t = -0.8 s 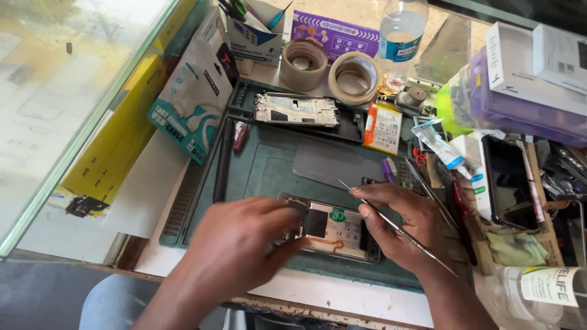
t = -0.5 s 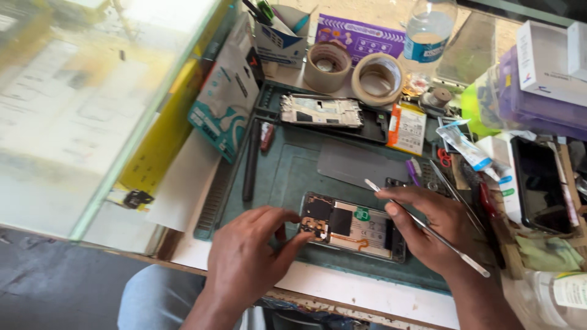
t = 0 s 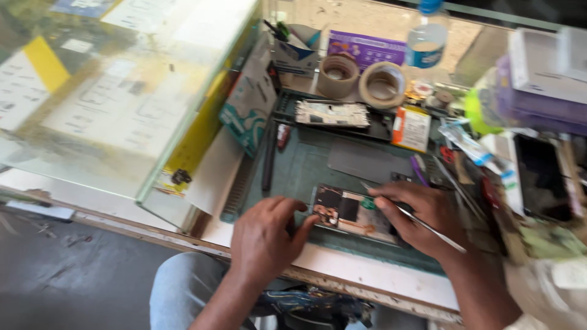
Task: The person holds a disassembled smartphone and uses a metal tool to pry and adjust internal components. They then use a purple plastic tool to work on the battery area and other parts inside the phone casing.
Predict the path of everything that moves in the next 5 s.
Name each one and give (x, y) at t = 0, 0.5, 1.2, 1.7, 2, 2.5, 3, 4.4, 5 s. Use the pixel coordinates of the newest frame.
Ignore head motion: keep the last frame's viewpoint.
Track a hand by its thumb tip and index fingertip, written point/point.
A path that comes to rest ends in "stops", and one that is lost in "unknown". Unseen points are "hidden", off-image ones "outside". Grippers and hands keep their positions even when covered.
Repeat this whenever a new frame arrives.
thin metal pry tool: (414, 218) (410, 219) (385, 212) (381, 213) (384, 210) (383, 210) (383, 212) stops
left hand: (316, 220)/(299, 212) (322, 238)/(304, 230) (316, 225)/(298, 222) (319, 228)/(304, 222) (319, 228)/(304, 222) (319, 228)/(303, 223) stops
right hand: (379, 203)/(375, 192) (376, 208)/(371, 196) (354, 211)/(347, 201) (349, 213)/(344, 203) (351, 208)/(349, 203) (351, 210)/(346, 205) (349, 212)/(345, 206) (348, 212)/(345, 207) (344, 213)/(341, 206)

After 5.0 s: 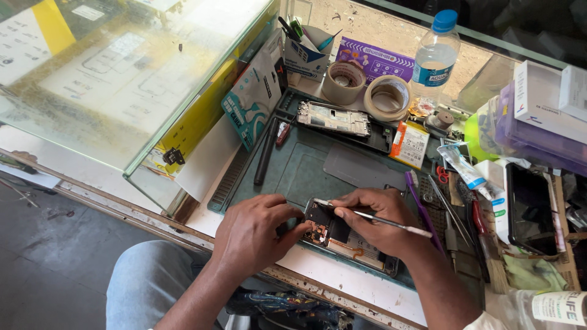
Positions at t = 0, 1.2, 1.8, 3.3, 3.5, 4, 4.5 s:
left hand: (309, 227)/(295, 222) (308, 228)/(293, 222) (308, 229)/(295, 224) (307, 226)/(293, 221) (306, 227)/(293, 220) (307, 227)/(293, 221) (301, 218)/(293, 219)

